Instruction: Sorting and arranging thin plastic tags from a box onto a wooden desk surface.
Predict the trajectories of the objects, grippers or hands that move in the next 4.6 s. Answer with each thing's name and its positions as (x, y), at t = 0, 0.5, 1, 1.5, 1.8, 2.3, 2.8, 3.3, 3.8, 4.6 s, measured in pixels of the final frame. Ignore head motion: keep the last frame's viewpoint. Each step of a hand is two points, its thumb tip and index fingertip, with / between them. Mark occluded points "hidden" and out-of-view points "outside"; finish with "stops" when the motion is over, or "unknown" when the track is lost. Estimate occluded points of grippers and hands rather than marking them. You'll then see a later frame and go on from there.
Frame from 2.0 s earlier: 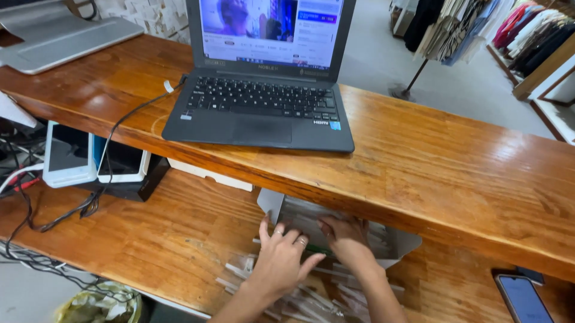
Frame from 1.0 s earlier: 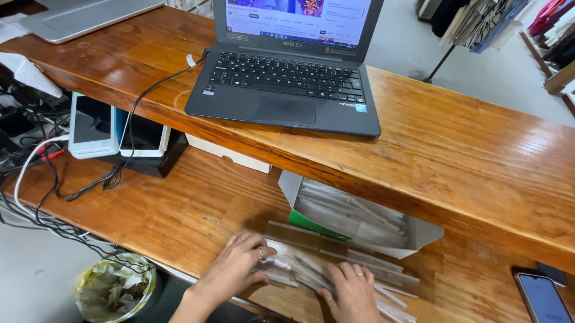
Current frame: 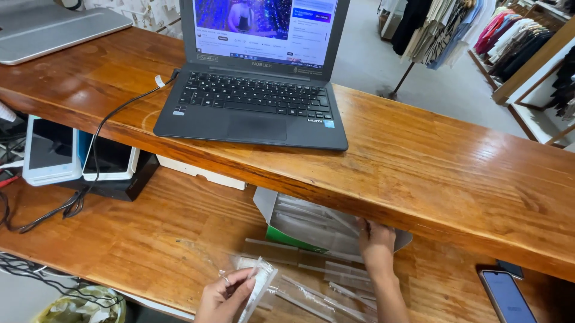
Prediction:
clear plastic tag with white edges: (258, 285) (264, 296) (271, 300) (292, 279) (315, 273) (304, 224) hidden hidden hidden hidden
clear plastic tag with white edges: hidden hidden hidden hidden hidden (260, 279) (259, 286) (259, 298) (260, 290) (259, 280)
clear plastic tag with white edges: hidden hidden hidden hidden hidden hidden hidden (307, 305) (300, 294) (360, 240)
left hand: (253, 282)/(257, 269) (255, 289)/(262, 276) (265, 298)/(271, 286) (287, 283)/(288, 271) (306, 277)/(302, 259) (258, 298)/(259, 282) (261, 303)/(251, 270) (253, 310)/(250, 279) (255, 302)/(249, 278) (258, 290)/(244, 277)
right hand: (361, 220)/(357, 219) (380, 233)/(369, 235) (346, 225)/(354, 220) (351, 236)/(349, 231) (331, 272)/(329, 261) (310, 233)/(312, 221) (287, 249)/(294, 217) (309, 246)/(314, 215) (295, 309)/(306, 287) (378, 242)/(389, 239)

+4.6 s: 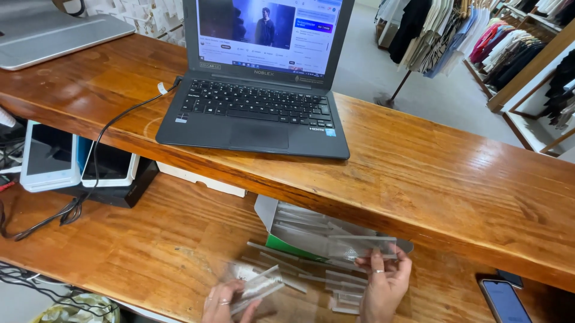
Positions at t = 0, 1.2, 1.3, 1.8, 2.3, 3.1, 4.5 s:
clear plastic tag with white edges: (259, 289) (291, 287) (306, 289) (322, 234) hidden hidden hidden
clear plastic tag with white edges: hidden hidden hidden (284, 272) (293, 293) (277, 302) (345, 307)
left hand: (258, 299)/(244, 286) (279, 305)/(270, 288) (293, 299)/(284, 289) (275, 277)/(270, 254) (282, 299)/(282, 278) (268, 316)/(262, 296) (345, 312)/(345, 274)
right hand: (379, 251)/(390, 248) (339, 260)/(345, 245) (312, 286)/(319, 258) (347, 236)/(350, 228) (317, 220)/(315, 223) (361, 277)/(354, 269) (361, 306)/(359, 306)

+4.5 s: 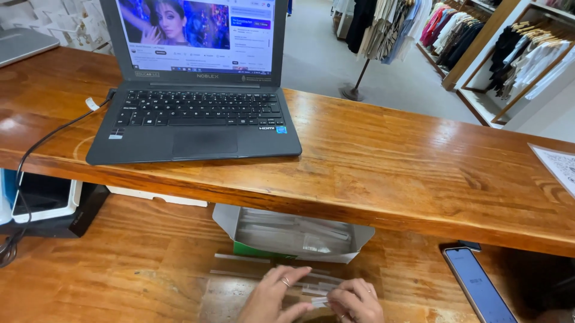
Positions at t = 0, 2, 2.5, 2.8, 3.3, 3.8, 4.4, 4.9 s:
clear plastic tag with white edges: (314, 301) hidden (324, 313) (326, 300) (317, 283) (296, 233) (291, 231) hidden
left hand: (314, 306)/(311, 268) (307, 272)/(307, 274) (316, 299)/(314, 300) (306, 294)/(304, 286) (294, 285)/(292, 268) (266, 249)/(269, 241) (263, 245)/(256, 245) (295, 260)/(287, 223)

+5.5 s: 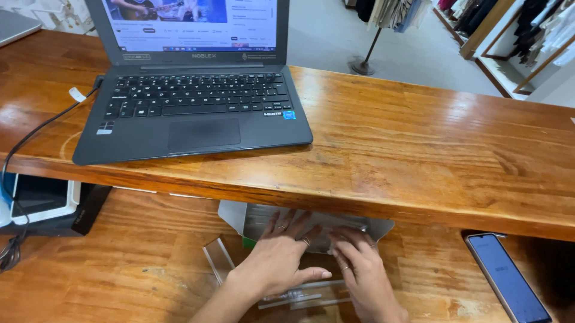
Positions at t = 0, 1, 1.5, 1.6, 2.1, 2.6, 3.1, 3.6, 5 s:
clear plastic tag with white edges: (319, 294) (319, 294) (319, 294) (319, 294) (310, 291) (314, 301) (316, 313) (325, 304) hidden
left hand: (329, 271)/(319, 224) (315, 238)/(317, 230) (324, 229)/(318, 231) (330, 230)/(323, 228) (296, 299)/(295, 276) (296, 311)/(296, 292) (316, 319)/(308, 281) (304, 311)/(295, 281) (258, 276)/(228, 257)
right hand: (336, 251)/(330, 237) (335, 259)/(336, 246) (342, 257)/(341, 249) (344, 257)/(343, 247) (320, 307)/(326, 273) (336, 311)/(335, 298) (338, 320)/(336, 304) (351, 312)/(358, 285) (292, 214)/(291, 207)

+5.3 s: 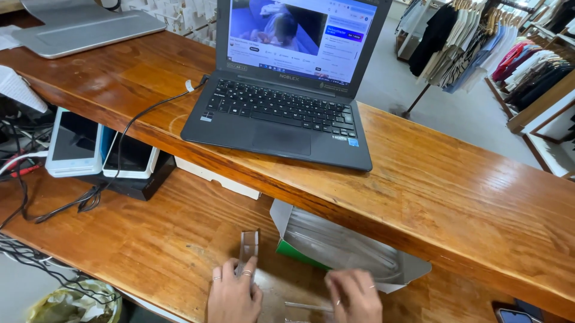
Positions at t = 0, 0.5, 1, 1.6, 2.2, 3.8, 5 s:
clear plastic tag with white edges: (249, 249) (230, 262) (229, 267) (303, 307) (340, 296) (374, 317) hidden
clear plastic tag with white edges: (308, 312) (322, 308) (367, 254) hidden hidden hidden hidden
clear plastic tag with white edges: hidden hidden hidden hidden hidden (296, 283) (275, 277)
left hand: (253, 287)/(254, 257) (221, 292)/(219, 260) (230, 290)/(222, 270) (292, 312)/(292, 304) (285, 293)/(280, 277) (291, 280)/(291, 280) outside/(295, 283)
right hand: (324, 282)/(327, 273) (332, 309)/(335, 306) (370, 251)/(366, 243) (319, 312)/(332, 263) (369, 314)/(386, 293) (379, 320)/outside outside/(333, 312)

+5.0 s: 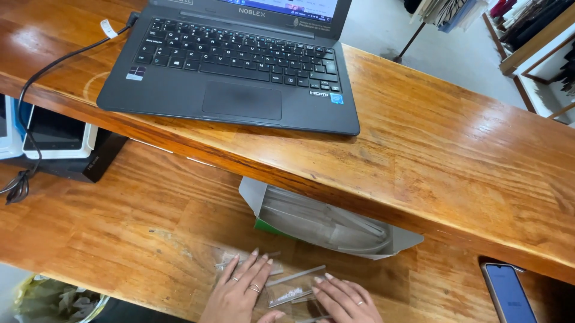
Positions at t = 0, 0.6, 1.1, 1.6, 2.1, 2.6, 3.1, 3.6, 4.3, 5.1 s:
clear plastic tag with white edges: (247, 265) (255, 273) (263, 281) (263, 281) (263, 281) (263, 281) (263, 281) (263, 281) (253, 257) (261, 261)
clear plastic tag with white edges: hidden hidden hidden (364, 252) (371, 248) (373, 267) (344, 275) (325, 322) hidden hidden
left hand: (287, 315)/(273, 263) (304, 251)/(306, 242) (279, 228)/(293, 226) (304, 225)/(306, 203) (301, 237)/(319, 211) (367, 292)/(362, 266) (339, 266)/(345, 262) (289, 316)/(293, 310) (238, 249)/(240, 242) (253, 316)/(258, 292)
right hand: (320, 317)/(314, 291) (360, 256)/(356, 236) (359, 242)/(356, 234) (357, 259)/(358, 251) (387, 250)/(382, 245) (380, 264)/(385, 257) (360, 282)/(368, 263) outside outside/(273, 289) outside/(315, 295)

